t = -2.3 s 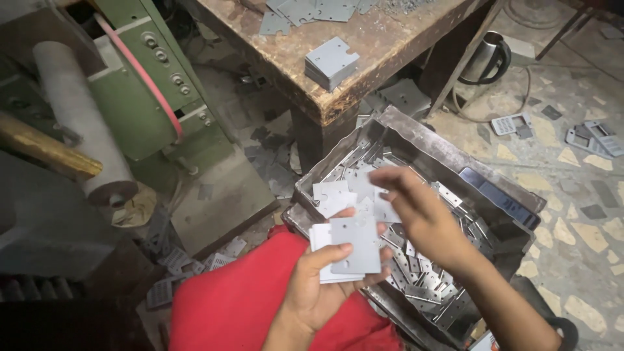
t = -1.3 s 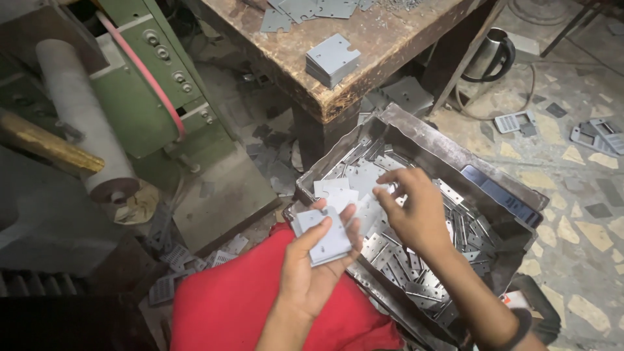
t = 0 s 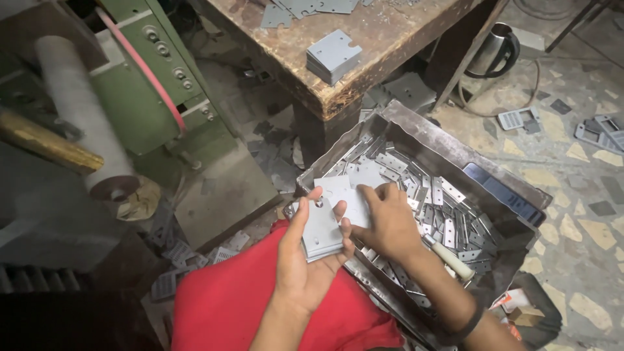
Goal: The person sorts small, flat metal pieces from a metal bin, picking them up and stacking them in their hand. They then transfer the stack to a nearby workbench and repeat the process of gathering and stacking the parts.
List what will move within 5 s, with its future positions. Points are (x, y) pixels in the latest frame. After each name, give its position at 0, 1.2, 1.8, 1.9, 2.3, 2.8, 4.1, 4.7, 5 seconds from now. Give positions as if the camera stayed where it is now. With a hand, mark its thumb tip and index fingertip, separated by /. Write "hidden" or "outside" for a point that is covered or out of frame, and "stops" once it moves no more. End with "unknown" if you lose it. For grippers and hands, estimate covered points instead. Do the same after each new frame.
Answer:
stack of grey metal plates: (320, 230) (316, 232) (326, 241) (328, 241) (321, 235) (326, 237) (329, 232) (299, 239) (295, 241)
few notched metal plates: (359, 198) (364, 187) (346, 211) (343, 215) (350, 216) (350, 215) (348, 208) (348, 211) (336, 194)
left hand: (302, 204)/(319, 192) (289, 206)/(306, 203) (308, 207)/(326, 196) (317, 210)/(332, 198) (316, 217)/(318, 195) (315, 215)/(320, 189) (304, 210)/(320, 196) (281, 217)/(290, 200) (278, 219)/(288, 202)
right hand: (351, 225)/(361, 188) (363, 188)/(386, 175) (369, 201)/(367, 205) (361, 209)/(359, 212) (368, 213)/(366, 219) (364, 217)/(367, 215) (352, 209)/(353, 196) (355, 215)/(362, 194) (337, 196)/(346, 175)

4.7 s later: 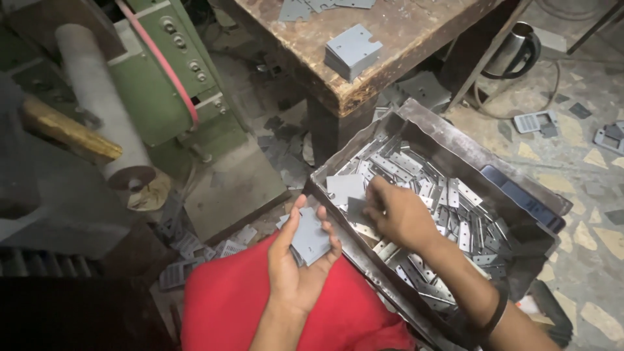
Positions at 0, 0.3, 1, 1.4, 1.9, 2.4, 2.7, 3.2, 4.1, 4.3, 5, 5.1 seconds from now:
stack of grey metal plates: (308, 237) (305, 240) (305, 238) (312, 233) (352, 222) (352, 137) (351, 46) (343, 51) (358, 71) stops
few notched metal plates: (359, 211) (346, 194) (503, 323) hidden hidden hidden hidden hidden hidden hidden hidden hidden
flat grey metal plate: (344, 188) (338, 188) (506, 325) hidden hidden hidden hidden hidden hidden hidden hidden hidden
left hand: (292, 215)/(301, 198) (289, 217)/(299, 200) (290, 216)/(300, 199) (294, 205)/(306, 199) (325, 178)/(371, 178) (319, 71)/(365, 81) (303, 44)/(325, 56) (302, 69)/(308, 72) outside outside outside outside
right hand: (365, 214)/(373, 194) (347, 195)/(356, 174) (503, 285)/(507, 291) (474, 267)/(475, 267) (359, 255)/(339, 175) (342, 148)/(330, 69) (339, 50)/(368, 9) (325, 51)/(361, 5) (376, 9)/outside (381, 5)/outside stops

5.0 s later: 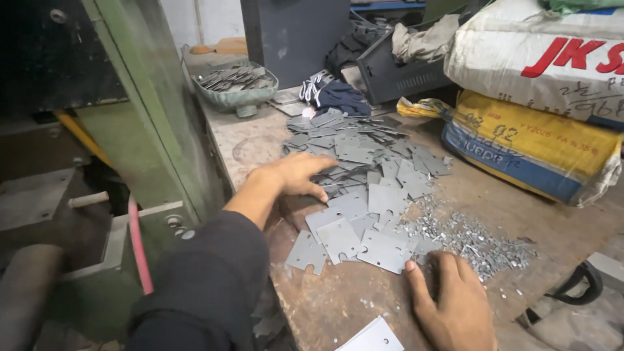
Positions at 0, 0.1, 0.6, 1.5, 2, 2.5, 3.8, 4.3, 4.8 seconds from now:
loose bunch of grey metal plates: (346, 185) (346, 183) (343, 177) (346, 177) (344, 170) (347, 176) (338, 205) (329, 210) (329, 215)
left hand: (321, 202)/(337, 162) (323, 199)/(336, 163) (338, 173)/(334, 153) (345, 178)/(339, 147) (343, 162)/(340, 138) (325, 180)/(334, 157) (320, 214)/(281, 196) (309, 195)/(283, 187) (310, 213)/(308, 198)
right hand: (412, 267)/(434, 256) (413, 266)/(435, 257) (407, 263)/(431, 256) (404, 270)/(429, 261) (402, 269)/(427, 256) (406, 268)/(429, 256) (393, 218)/(419, 206) (344, 205)/(379, 183) (347, 222)/(379, 202)

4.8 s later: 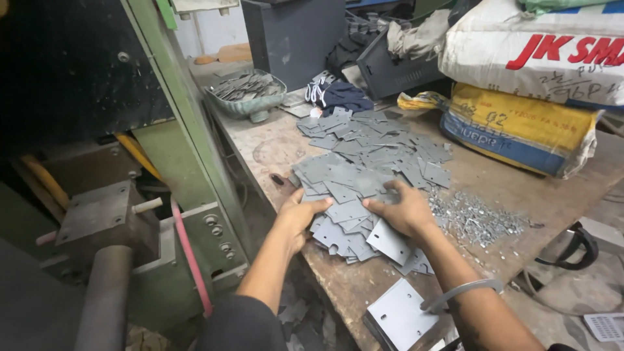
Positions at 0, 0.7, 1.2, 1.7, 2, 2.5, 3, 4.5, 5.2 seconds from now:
loose bunch of grey metal plates: (348, 202) (346, 179) (370, 169) outside outside outside outside outside outside
left hand: (331, 202)/(326, 190) (339, 181)/(332, 162) (354, 171)/(341, 146) outside outside outside outside outside outside
right hand: (363, 207)/(388, 188) (363, 173)/(377, 154) (395, 158)/(409, 131) outside outside outside outside outside outside

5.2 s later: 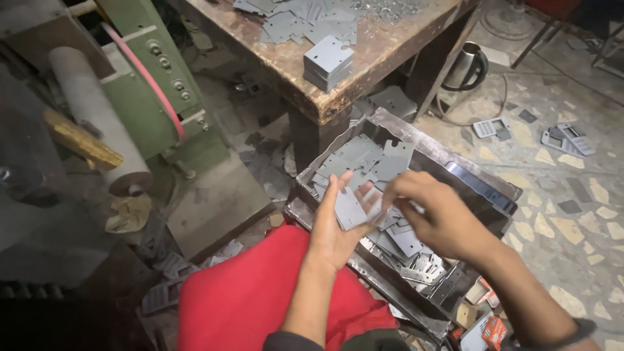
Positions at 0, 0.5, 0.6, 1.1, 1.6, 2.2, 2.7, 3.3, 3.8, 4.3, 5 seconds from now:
stack of grey metal plates: (349, 209) (328, 201) (331, 201) (344, 203) (370, 213) (347, 197) (350, 186) (372, 196) (373, 196) (354, 188) (372, 197)
notched grey metal plate: hidden hidden hidden (403, 188) (387, 202) hidden hidden hidden hidden hidden hidden
notched grey metal plate: hidden hidden hidden hidden hidden hidden hidden (411, 186) (377, 194) hidden hidden
left hand: (328, 179)/(349, 171) (298, 177)/(323, 166) (308, 179)/(320, 167) (346, 200)/(334, 167) (352, 186)/(375, 177) (355, 183)/(348, 166) (341, 164)/(348, 154) (361, 167)/(377, 163) (358, 163)/(388, 171) (341, 166)/(346, 158) (365, 169)/(372, 163)
right hand: (399, 207)/(393, 200) (369, 232)/(366, 193) (367, 234)/(364, 198) (423, 179)/(416, 171) (402, 189)/(403, 166) (404, 187)/(415, 171) (413, 239)/(417, 200) (431, 192)/(425, 190) (397, 205)/(386, 185) (394, 189)/(426, 166) (402, 173)/(406, 171)

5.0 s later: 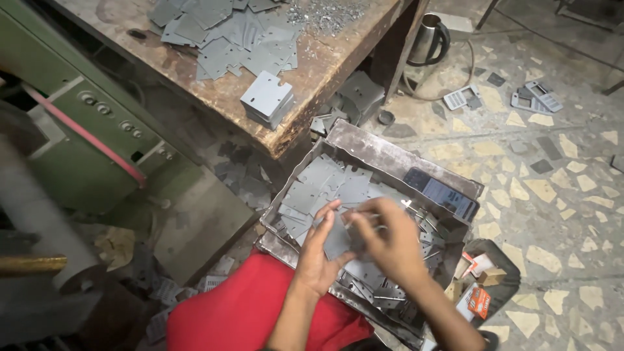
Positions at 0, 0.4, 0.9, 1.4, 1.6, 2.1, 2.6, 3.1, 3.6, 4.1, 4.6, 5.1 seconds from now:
stack of grey metal plates: (336, 240) (310, 231) (314, 231) (325, 235) (325, 239) (335, 237) (318, 231) (333, 235) (323, 230) (324, 229) (327, 239) (328, 236)
notched grey metal plate: hidden hidden (373, 218) (359, 228) (335, 220) (343, 227) hidden hidden hidden hidden hidden hidden
left hand: (325, 214)/(333, 202) (292, 217)/(298, 203) (295, 216)/(303, 201) (312, 218)/(318, 204) (318, 217)/(332, 203) (308, 213)/(336, 208) (319, 221)/(315, 198) (318, 214)/(327, 199) (309, 213)/(317, 195) (309, 211)/(320, 197) (308, 209)/(340, 205) (311, 211)/(323, 212)
right hand: (359, 217)/(364, 212) (343, 243)/(355, 214) (371, 240)/(391, 202) (355, 255)/(367, 198) (334, 250)/(344, 194) (359, 228)/(358, 217) (378, 227)/(391, 197) (373, 216)/(376, 199) (375, 211)/(393, 192) (381, 205)/(391, 197) (337, 246)/(324, 225) (352, 203)/(378, 193)

